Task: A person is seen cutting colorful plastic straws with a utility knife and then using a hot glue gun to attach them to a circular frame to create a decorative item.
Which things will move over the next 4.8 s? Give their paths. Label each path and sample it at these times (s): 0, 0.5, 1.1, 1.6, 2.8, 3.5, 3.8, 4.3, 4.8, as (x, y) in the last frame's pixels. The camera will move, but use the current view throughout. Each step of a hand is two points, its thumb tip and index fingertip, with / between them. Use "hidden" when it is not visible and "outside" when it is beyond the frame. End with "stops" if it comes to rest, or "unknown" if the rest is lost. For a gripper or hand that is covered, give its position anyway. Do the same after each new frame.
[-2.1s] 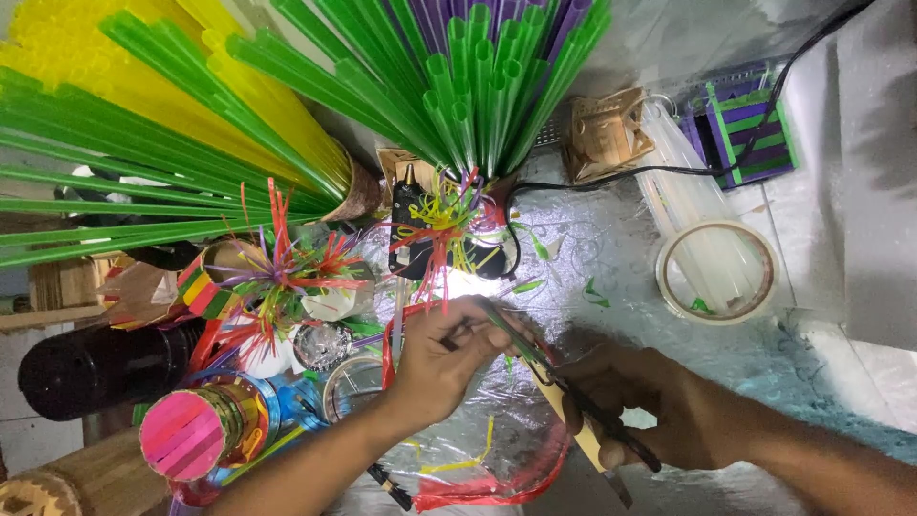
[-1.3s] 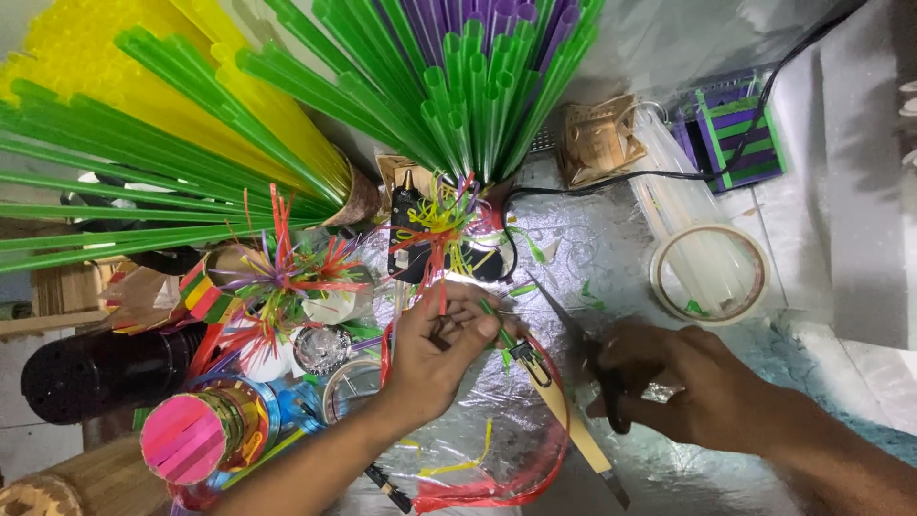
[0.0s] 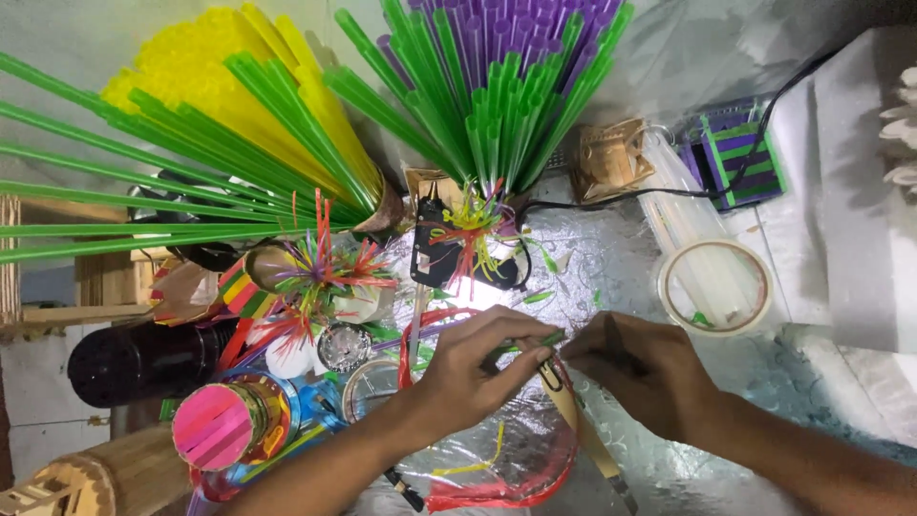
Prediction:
black-handled scissors: (616, 358) (612, 361) (606, 371) (622, 372) (599, 335) (603, 349) (569, 356) (595, 368) (595, 365)
short green straw piece: (536, 343) (542, 356) (548, 369) (560, 375) (557, 349) (541, 331) (536, 328) (553, 357) (550, 353)
left hand: (545, 355)/(552, 326) (554, 370)/(557, 345) (556, 375)/(551, 368) (562, 387)/(560, 369) (552, 356)/(546, 343) (527, 336)/(523, 328) (515, 342)/(511, 334) (527, 354)/(529, 344) (530, 349)/(514, 335)
right hand: (575, 359)/(567, 356) (571, 368)/(573, 362) (566, 381)/(566, 362) (572, 382)/(578, 368) (559, 359)/(567, 360) (591, 359)/(572, 333) (573, 366)/(542, 342) (569, 378)/(539, 337) (573, 369)/(543, 335)

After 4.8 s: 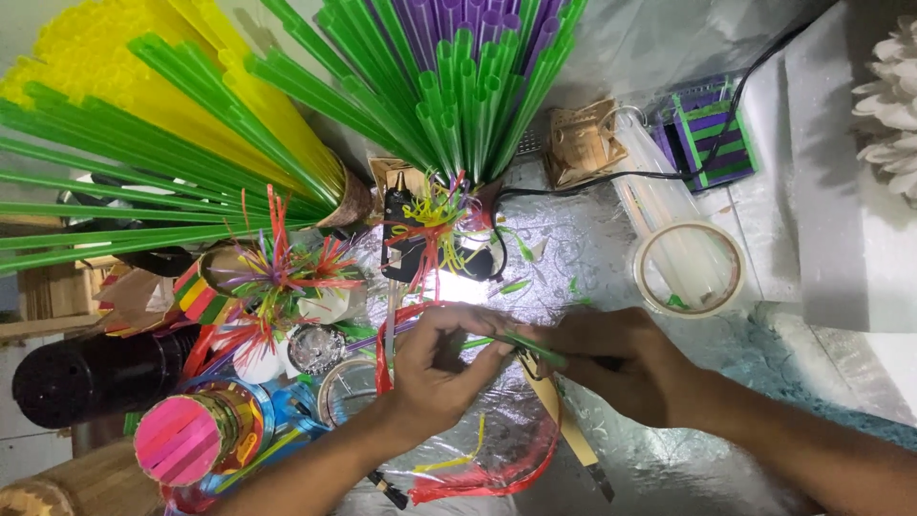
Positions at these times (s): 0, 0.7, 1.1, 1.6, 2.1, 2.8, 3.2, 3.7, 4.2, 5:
black-handled scissors: (573, 355) (570, 348) (565, 343) (565, 342) (565, 341) (572, 335) (575, 352) (572, 345) (574, 339) (572, 351)
short green straw piece: (527, 347) (526, 351) (523, 356) (520, 339) (523, 355) (512, 323) (522, 338) (523, 343) (519, 330) (521, 345)
left hand: (507, 343)/(489, 331) (513, 341)/(511, 334) (505, 340)/(495, 340) (512, 337)/(510, 324) (512, 342)/(510, 337) (510, 337)/(501, 333) (511, 333)/(510, 326) (513, 341)/(502, 347) (514, 345)/(506, 342) (511, 340)/(514, 316)
right hand: (552, 360)/(520, 328) (560, 355)/(524, 334) (557, 356)/(517, 342) (566, 348)/(526, 323) (559, 361)/(521, 339) (566, 335)/(530, 310) (557, 354)/(518, 318) (560, 354)/(521, 329) (565, 341)/(532, 316) (557, 356)/(529, 338)

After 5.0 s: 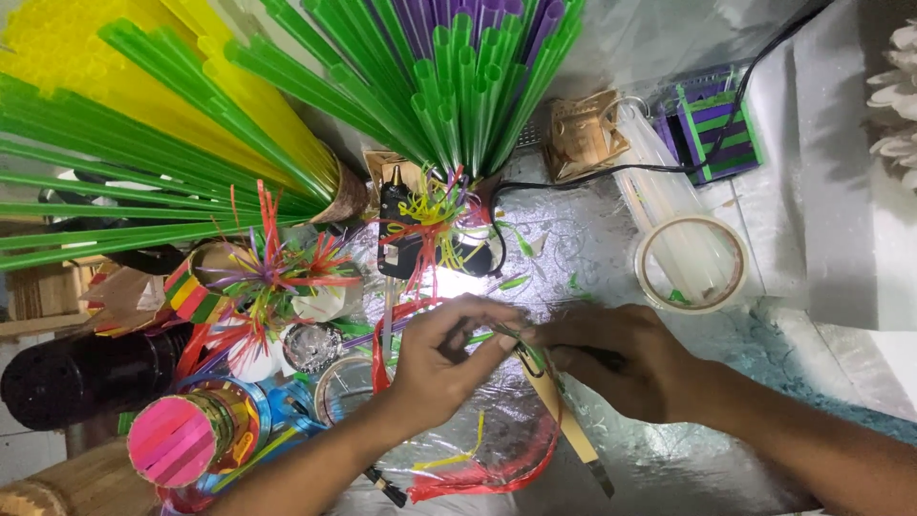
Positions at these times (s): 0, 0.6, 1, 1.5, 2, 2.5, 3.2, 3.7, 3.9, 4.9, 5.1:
black-handled scissors: (573, 350) (572, 356) (580, 331) (580, 356) (580, 352) (579, 364) (580, 356) (579, 354) (577, 356) (582, 345) (582, 358)
left hand: (511, 339)/(513, 314) (518, 343)/(505, 346) (517, 343)/(511, 342) (508, 336)/(514, 331) (501, 337)/(502, 333) (524, 354)/(516, 327) (520, 348)/(505, 343) (520, 343)/(515, 332) (517, 342)/(506, 341) (511, 339)/(511, 335) (515, 342)/(518, 335)
right hand: (558, 354)/(529, 337) (552, 358)/(525, 334) (563, 334)/(541, 305) (551, 361)/(526, 323) (552, 363)/(543, 339) (554, 366)/(521, 339) (551, 358)/(520, 329) (556, 354)/(527, 333) (552, 351)/(525, 327) (554, 363)/(531, 311) (550, 363)/(523, 330)

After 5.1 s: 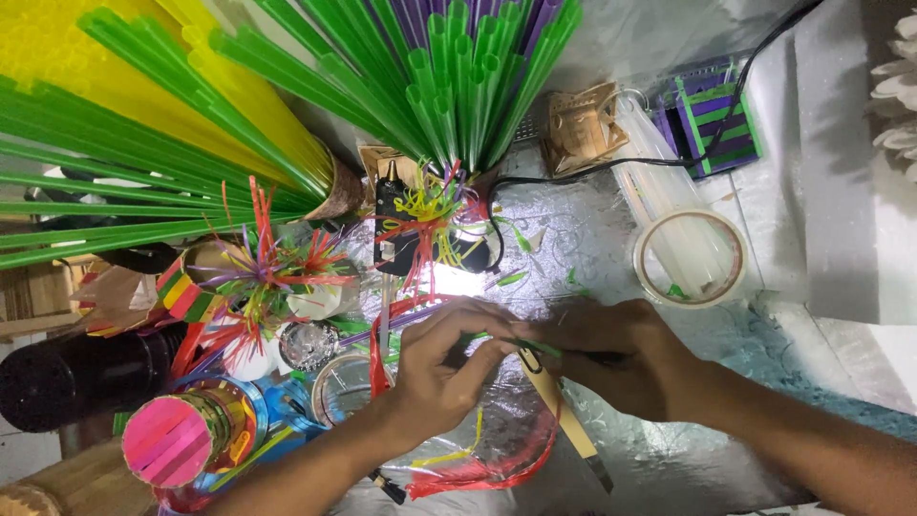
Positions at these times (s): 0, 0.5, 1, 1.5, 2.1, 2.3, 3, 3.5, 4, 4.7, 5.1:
short green straw piece: (527, 344) (519, 332) (517, 322) (532, 344) (522, 335) (522, 326) (516, 325) (522, 334) (517, 329) (524, 336) (522, 324)
left hand: (512, 339)/(515, 332) (513, 340)/(502, 347) (507, 330)/(501, 329) (510, 340)/(510, 340) (513, 338)/(502, 344) (516, 340)/(505, 345) (507, 333)/(497, 330) (507, 334)/(500, 327) (517, 338)/(505, 344) stops
right hand: (548, 359)/(520, 327) (545, 344)/(523, 318) (553, 340)/(531, 306) (542, 362)/(517, 325) (540, 346)/(523, 323) (552, 334)/(528, 309) (548, 337)/(529, 314) (545, 347)/(529, 319) (544, 340)/(530, 323) (544, 351)/(529, 328) (550, 332)/(538, 315)

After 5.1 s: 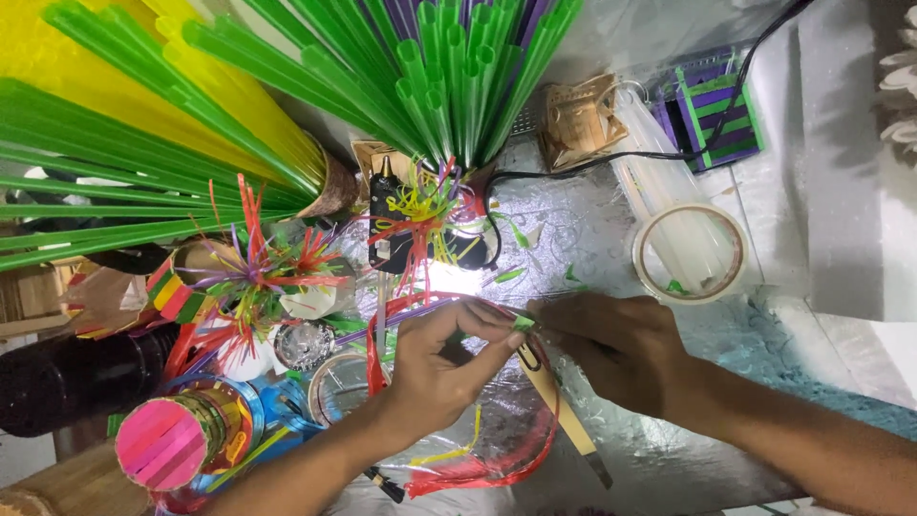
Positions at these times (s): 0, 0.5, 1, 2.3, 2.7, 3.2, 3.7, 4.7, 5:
black-handled scissors: (576, 337) (576, 342) (576, 346) (583, 335) (580, 341) (554, 338) (573, 334) stops
short green straw piece: (521, 322) (516, 333) (526, 340) (540, 347) (533, 356) (518, 367) (519, 338) (520, 336) (516, 323)
left hand: (517, 336)/(503, 340) (508, 328)/(504, 315) (518, 334)/(514, 318) (516, 352)/(521, 365) (513, 335)/(527, 315) (503, 344)/(488, 358) (522, 350)/(522, 329) (516, 344)/(520, 368) (509, 334)/(519, 359)
right hand: (550, 330)/(538, 312) (544, 345)/(527, 313) (547, 345)/(531, 327) (563, 339)/(542, 328) (551, 349)/(527, 335) (551, 351)/(515, 346) (556, 339)/(530, 331) (545, 344)/(522, 324) (549, 329)/(529, 305)

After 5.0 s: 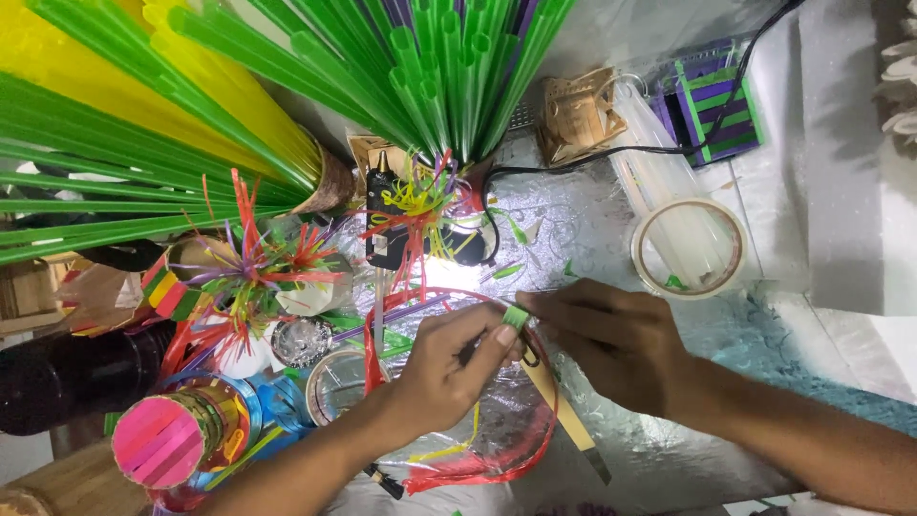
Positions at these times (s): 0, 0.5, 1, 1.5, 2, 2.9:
short green straw piece: (514, 318) (520, 335) (519, 325) (520, 318) (528, 347) (520, 321)
left hand: (507, 329)/(517, 354) (511, 339)/(511, 350) (519, 339)/(505, 363) (509, 334)/(518, 340) (511, 340)/(517, 347) (509, 338)/(528, 335)
right hand: (547, 324)/(527, 300) (542, 348)/(508, 318) (547, 334)/(521, 312) (548, 354)/(516, 285) (545, 352)/(516, 322) (547, 358)/(512, 277)

